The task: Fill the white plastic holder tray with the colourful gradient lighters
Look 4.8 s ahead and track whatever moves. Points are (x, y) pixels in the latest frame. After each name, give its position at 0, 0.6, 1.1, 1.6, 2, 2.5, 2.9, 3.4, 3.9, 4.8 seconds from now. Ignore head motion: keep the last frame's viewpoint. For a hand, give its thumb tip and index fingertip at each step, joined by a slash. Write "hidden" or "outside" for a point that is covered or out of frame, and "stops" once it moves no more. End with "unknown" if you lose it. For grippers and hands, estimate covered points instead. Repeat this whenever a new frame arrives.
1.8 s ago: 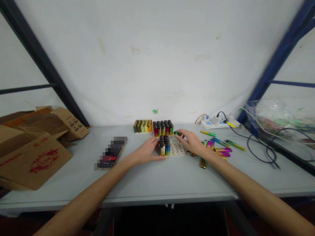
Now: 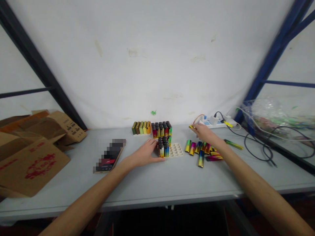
green-gold gradient lighter: (193, 129) (188, 132) (185, 133) (183, 136) (184, 133) (177, 139) (172, 143) stops
blue-gold gradient lighter: (198, 147) (198, 147) (198, 147) (198, 147) (198, 147) (198, 147) (198, 147) (198, 147) (198, 147) (183, 135)
right hand: (192, 129)/(191, 129) (182, 128)/(187, 135) (183, 126)/(187, 137) (182, 131)/(185, 140) (183, 125)/(180, 137) (176, 132)/(179, 138) (171, 140)/(174, 145) (171, 142)/(173, 145) (196, 139)/(198, 139) (181, 130)/(179, 133)

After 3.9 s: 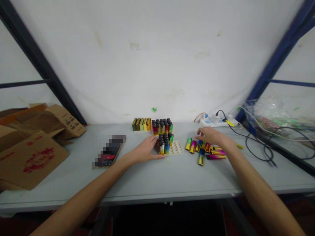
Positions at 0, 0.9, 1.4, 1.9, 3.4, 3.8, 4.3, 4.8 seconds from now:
blue-gold gradient lighter: (199, 146) (185, 132) (188, 132) (184, 132) (170, 139) stops
magenta-gold gradient lighter: (193, 147) (193, 147) (193, 147) (193, 147) (193, 147) (193, 147) (193, 148) (188, 131)
right hand: (196, 138)/(198, 137) (181, 128)/(180, 131) (185, 130)/(188, 136) (182, 125)/(179, 132) (168, 143)/(173, 145) (178, 138)/(184, 142) (185, 145)/(194, 145) (185, 126)/(185, 127)

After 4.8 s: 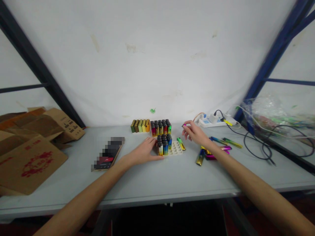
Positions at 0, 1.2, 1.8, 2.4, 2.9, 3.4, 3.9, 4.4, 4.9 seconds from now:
magenta-gold gradient lighter: (186, 131) (181, 131) (172, 144) (172, 145) stops
green-gold gradient lighter: (181, 144) (181, 144) hidden hidden hidden (181, 144) (187, 142) (182, 126) (181, 136)
right hand: (183, 127)/(183, 127) (176, 131)/(179, 136) (170, 142)/(176, 148) (169, 146)/(174, 149) (169, 150)/(176, 150) (178, 140)/(184, 141) (184, 141)/(188, 143) (180, 128)/(177, 126) (178, 128)/(183, 140)

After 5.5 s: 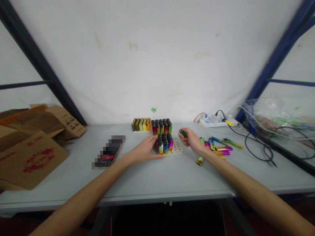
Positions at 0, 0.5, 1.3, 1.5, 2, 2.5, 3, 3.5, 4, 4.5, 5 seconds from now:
green-gold gradient lighter: (183, 133) (176, 135) (169, 149) (170, 143) (170, 145) stops
blue-gold gradient lighter: (220, 141) (220, 141) (220, 141) (220, 141) (220, 141) (220, 141) (220, 141) (214, 140) (211, 139) (207, 140) (189, 136)
green-gold gradient lighter: (202, 141) (202, 141) (202, 141) (202, 141) (202, 141) (202, 141) (202, 141) (202, 141) (201, 143) (198, 143) (178, 140)
magenta-gold gradient lighter: (207, 144) (207, 144) (207, 144) (207, 144) (207, 144) (207, 144) (207, 144) (207, 144) (205, 145) (204, 146) (184, 144)
blue-gold gradient lighter: (200, 161) (200, 161) (200, 161) (200, 161) (200, 161) (200, 161) (200, 161) (200, 161) (193, 156) (183, 155) (183, 155)
magenta-gold gradient lighter: (221, 153) (221, 153) (221, 153) (221, 153) (221, 153) (221, 153) (221, 153) (221, 153) (206, 158) (198, 155) (194, 155)
magenta-gold gradient lighter: (224, 148) (224, 148) (224, 148) (224, 148) (224, 148) (224, 148) (224, 148) (224, 148) (211, 149) (203, 149) (197, 149)
green-gold gradient lighter: (233, 144) (233, 144) (233, 144) (233, 144) (233, 144) (233, 144) (233, 144) (223, 141) (214, 139) (212, 140) (193, 136)
blue-gold gradient lighter: (212, 143) (212, 143) (212, 143) (212, 143) (212, 143) (212, 143) (212, 143) (212, 143) (209, 144) (207, 145) (188, 142)
right hand: (181, 129)/(184, 138) (174, 132)/(174, 134) (168, 150)/(170, 146) (170, 145)/(171, 141) (170, 148)/(171, 143) (169, 147)/(171, 145) (169, 148)/(176, 148) (209, 139)/(205, 128) (205, 149)/(203, 138) (207, 154)/(206, 141) (191, 144)/(187, 139)

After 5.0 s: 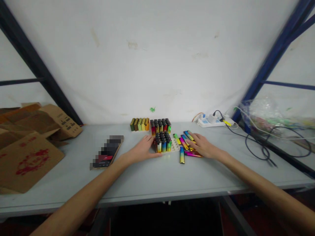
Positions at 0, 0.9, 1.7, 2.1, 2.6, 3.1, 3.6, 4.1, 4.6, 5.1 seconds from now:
blue-gold gradient lighter: (188, 136) (188, 132) (184, 126) (183, 128) (176, 130) (172, 136) stops
green-gold gradient lighter: (177, 140) (177, 139) (177, 139) (177, 139) (177, 139) (177, 139) (177, 139) (176, 138) (180, 126) (186, 122)
right hand: (190, 143)/(186, 139) (185, 132)/(187, 134) (177, 123)/(184, 131) (178, 128)/(184, 133) (173, 130)/(175, 134) (170, 134)/(175, 139) (175, 131)/(175, 136) (174, 138)/(177, 138) (177, 126)/(177, 123) (180, 121)/(179, 126)

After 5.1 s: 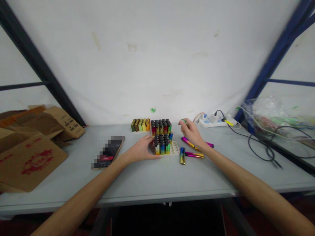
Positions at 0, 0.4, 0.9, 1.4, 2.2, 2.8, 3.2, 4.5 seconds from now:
green-gold gradient lighter: (186, 123) (185, 127) (181, 125) (173, 137) (171, 139) stops
magenta-gold gradient lighter: (188, 142) (188, 142) (188, 142) hidden hidden (188, 142) (184, 129) (180, 131)
right hand: (180, 121)/(180, 127) (180, 126)/(186, 133) (176, 125)/(178, 130) (171, 134)/(177, 140) (171, 141)/(179, 144) (180, 140)/(184, 140) (178, 124)/(177, 126) (174, 128)/(178, 133)

